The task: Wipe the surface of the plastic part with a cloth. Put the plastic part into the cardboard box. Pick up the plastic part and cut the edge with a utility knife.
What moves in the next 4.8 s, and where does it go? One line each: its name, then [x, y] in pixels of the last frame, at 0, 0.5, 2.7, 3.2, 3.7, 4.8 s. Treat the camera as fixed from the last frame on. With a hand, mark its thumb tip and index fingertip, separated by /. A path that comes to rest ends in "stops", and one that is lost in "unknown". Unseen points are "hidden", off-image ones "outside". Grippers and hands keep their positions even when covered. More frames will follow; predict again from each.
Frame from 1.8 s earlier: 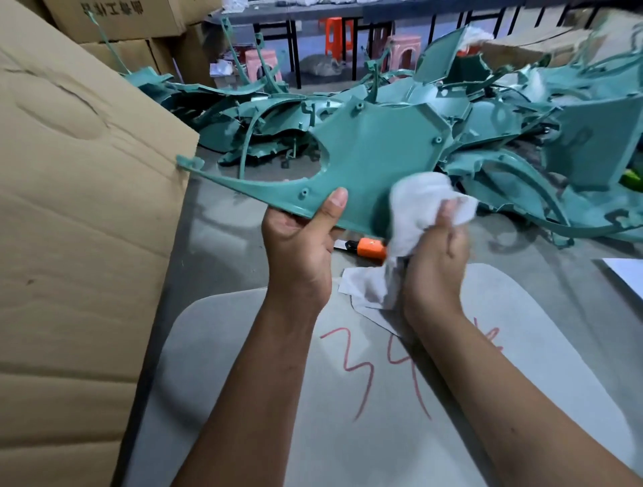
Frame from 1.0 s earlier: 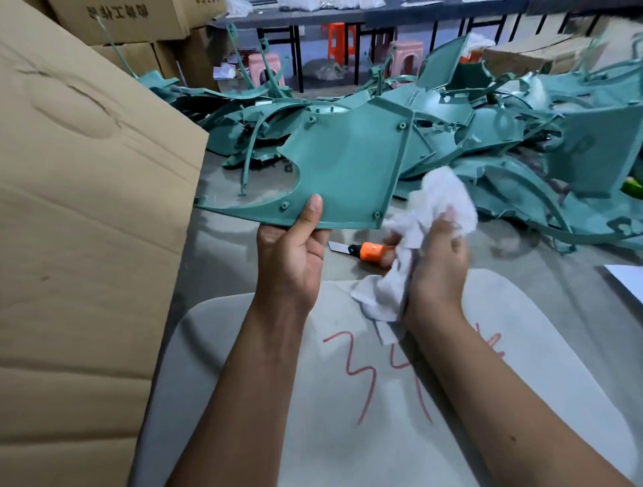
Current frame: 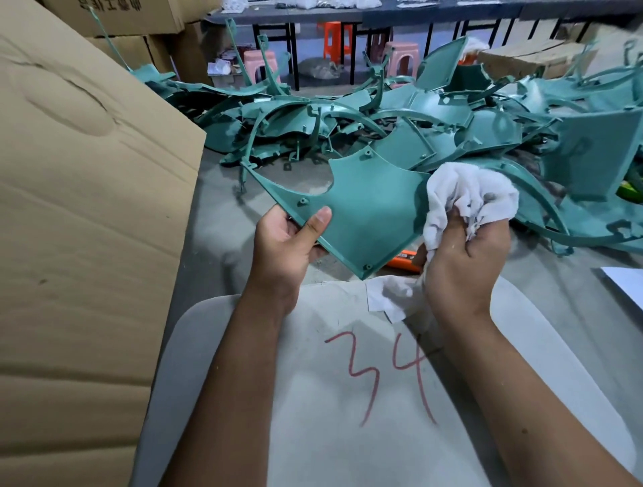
teal plastic panel with curved arm: [367, 209] [328, 245] hidden hidden hidden hidden
white cloth: [462, 201] [491, 192] hidden [484, 243] stops
left hand: [326, 215]/[325, 202] [275, 201]/[290, 220] unknown
right hand: [459, 205]/[453, 199] [483, 221]/[472, 221] unknown

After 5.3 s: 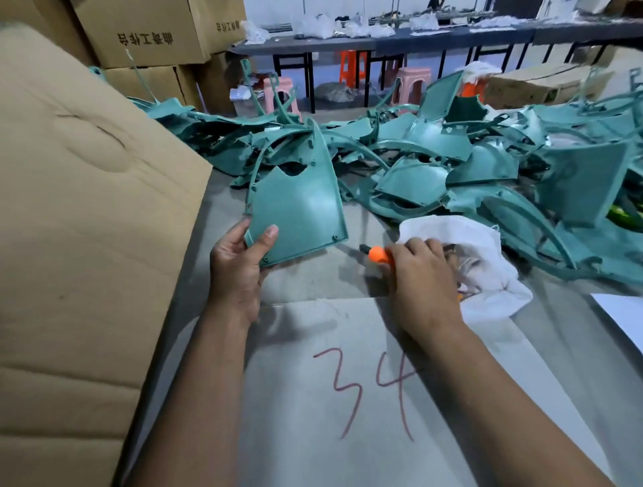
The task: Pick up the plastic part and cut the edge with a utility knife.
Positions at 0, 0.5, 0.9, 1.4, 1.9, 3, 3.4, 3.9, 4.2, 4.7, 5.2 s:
orange utility knife: [387, 258] [383, 251] [369, 263] [388, 256] [361, 272] [370, 256] [361, 258] [331, 288] [368, 258] [468, 234] [339, 278]
teal plastic panel with curved arm: [297, 209] [274, 223] [258, 231] [310, 259] [301, 243] [289, 248] [288, 250] [285, 247] [292, 248] [265, 239] [280, 234]
left hand: [277, 233]/[270, 216] [244, 238]/[242, 227] [227, 240]/[229, 227] [277, 250]/[285, 237] [303, 241]/[307, 237] [281, 254]/[281, 247] [283, 253]/[281, 246] [284, 249]/[288, 240] [285, 251]/[292, 239] [254, 245]/[254, 225] [280, 242]/[274, 227]
right hand: [385, 261]/[389, 254] [375, 250]/[376, 247] [362, 259]/[366, 267] [385, 246]/[379, 237] [339, 265]/[347, 230] [359, 254]/[367, 264] [349, 258]/[363, 270] [323, 289]/[333, 289] [357, 256]/[367, 266] [463, 223]/[460, 240] [332, 281]/[345, 284]

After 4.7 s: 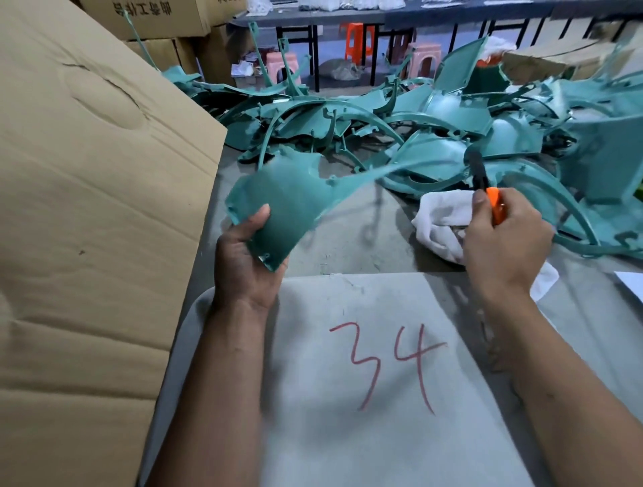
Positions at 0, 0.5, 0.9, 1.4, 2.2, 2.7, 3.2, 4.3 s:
orange utility knife: [494, 203] [360, 246] [434, 209] [480, 200] [438, 208] [492, 200] [387, 239] [423, 226]
teal plastic panel with curved arm: [286, 201] [300, 200] [310, 204] [278, 200] [316, 205] [289, 203] [308, 245] [307, 251]
left hand: [271, 211]/[270, 192] [296, 210]/[289, 195] [295, 212]/[293, 190] [264, 209]/[263, 187] [298, 216]/[297, 198] [292, 227]/[272, 189] [281, 241]/[290, 237] [279, 238]/[293, 243]
right hand: [489, 192]/[484, 210] [352, 249]/[364, 254] [424, 203]/[433, 228] [473, 192]/[474, 221] [428, 201]/[435, 230] [487, 189]/[483, 210] [380, 238]/[385, 237] [427, 233]/[422, 205]

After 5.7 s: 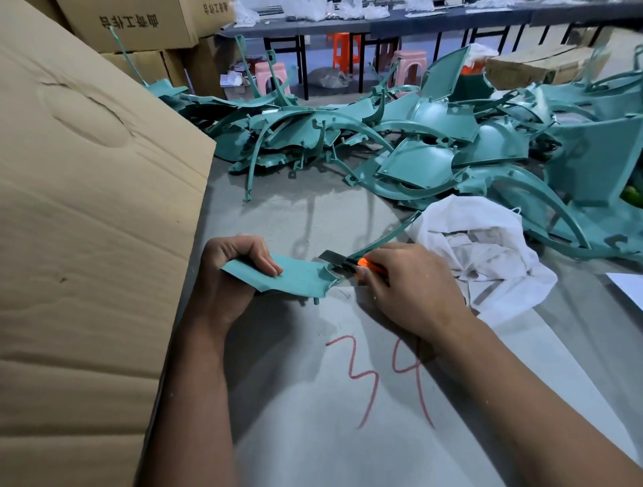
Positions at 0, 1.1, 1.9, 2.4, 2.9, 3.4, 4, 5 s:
orange utility knife: [369, 266] [367, 267] [373, 261] [373, 260] [369, 266] [370, 249] [369, 244] [381, 235]
teal plastic panel with curved arm: [296, 276] [289, 277] [286, 264] [287, 264] [285, 263] [290, 253] [306, 246] [305, 242]
left hand: [273, 267]/[277, 274] [268, 268]/[269, 276] [253, 264]/[270, 262] [253, 264]/[270, 262] [247, 268]/[269, 263] [255, 257]/[276, 252] [280, 263]/[297, 256] [273, 263]/[286, 259]
right hand: [361, 263]/[369, 273] [355, 268]/[357, 268] [362, 258]/[371, 268] [362, 258]/[373, 274] [359, 262]/[367, 274] [359, 240]/[364, 252] [360, 239]/[372, 261] [370, 233]/[382, 253]

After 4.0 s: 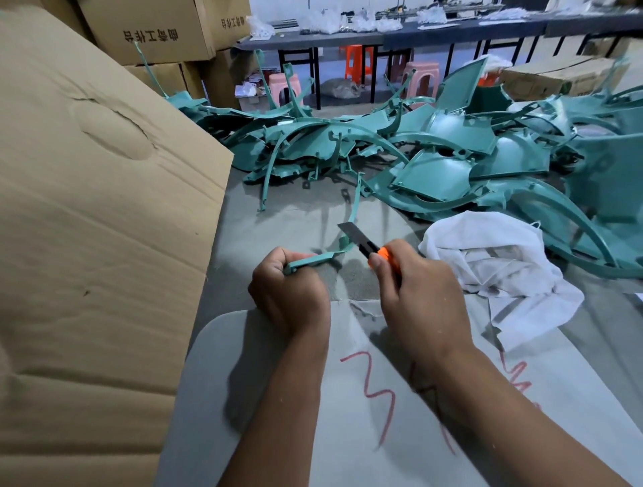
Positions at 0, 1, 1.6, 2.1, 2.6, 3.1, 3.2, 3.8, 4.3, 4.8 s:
orange utility knife: [386, 258] [398, 249] [423, 241] [424, 245] [437, 256] [448, 233] [423, 244] [411, 258] [403, 269] [451, 239]
teal plastic panel with curved arm: [321, 258] [320, 254] [317, 251] [329, 203] [358, 249] [346, 222] [340, 218] [339, 238] [333, 235] [321, 229]
left hand: [294, 275]/[312, 268] [288, 274]/[301, 271] [291, 266]/[297, 261] [334, 237]/[320, 208] [304, 217]/[336, 222] [332, 236]/[326, 221] [322, 234]/[319, 219] [305, 234]/[314, 224] [302, 233]/[312, 223] [291, 231]/[299, 217]
right hand: [376, 253]/[388, 275] [387, 246]/[398, 267] [414, 236]/[421, 254] [385, 242]/[414, 232] [400, 244]/[432, 267] [427, 225]/[432, 254] [406, 238]/[424, 265] [391, 251]/[411, 275] [384, 261]/[399, 281] [435, 224]/[447, 263]

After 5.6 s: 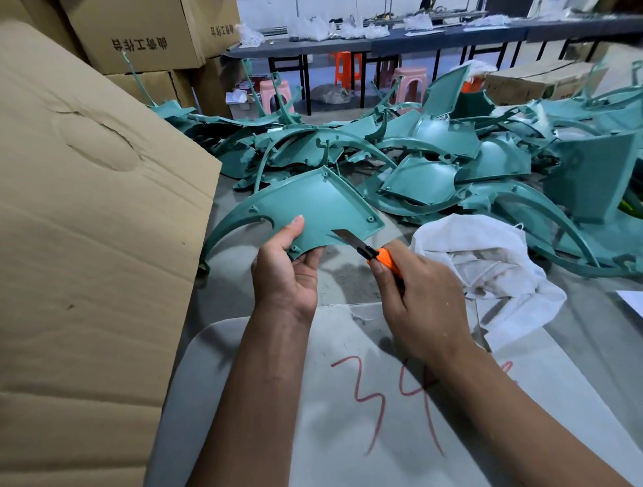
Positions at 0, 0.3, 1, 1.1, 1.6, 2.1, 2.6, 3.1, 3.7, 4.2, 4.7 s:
orange utility knife: [387, 261] [390, 260] [423, 245] [404, 258] [436, 236] [409, 239] [429, 233] [395, 245] [416, 238] [406, 264] [402, 241]
teal plastic panel with curved arm: [316, 208] [318, 209] [316, 218] [314, 222] [338, 263] [337, 229] [346, 241] [343, 247] [344, 245] [347, 248] [348, 249]
left hand: [308, 223]/[301, 212] [306, 223]/[300, 215] [298, 228]/[297, 213] [295, 232]/[300, 214] [305, 263]/[324, 253] [332, 258]/[308, 245] [342, 265]/[341, 249] [347, 267]/[346, 250] [340, 268]/[337, 250] [342, 266]/[333, 259] [347, 266]/[343, 243]
right hand: [378, 258]/[389, 278] [384, 257]/[395, 277] [412, 243]/[418, 263] [396, 253]/[402, 271] [427, 232]/[437, 258] [406, 240]/[404, 222] [427, 236]/[425, 221] [399, 244]/[389, 219] [421, 235]/[409, 223] [409, 239]/[397, 241] [404, 244]/[401, 221]

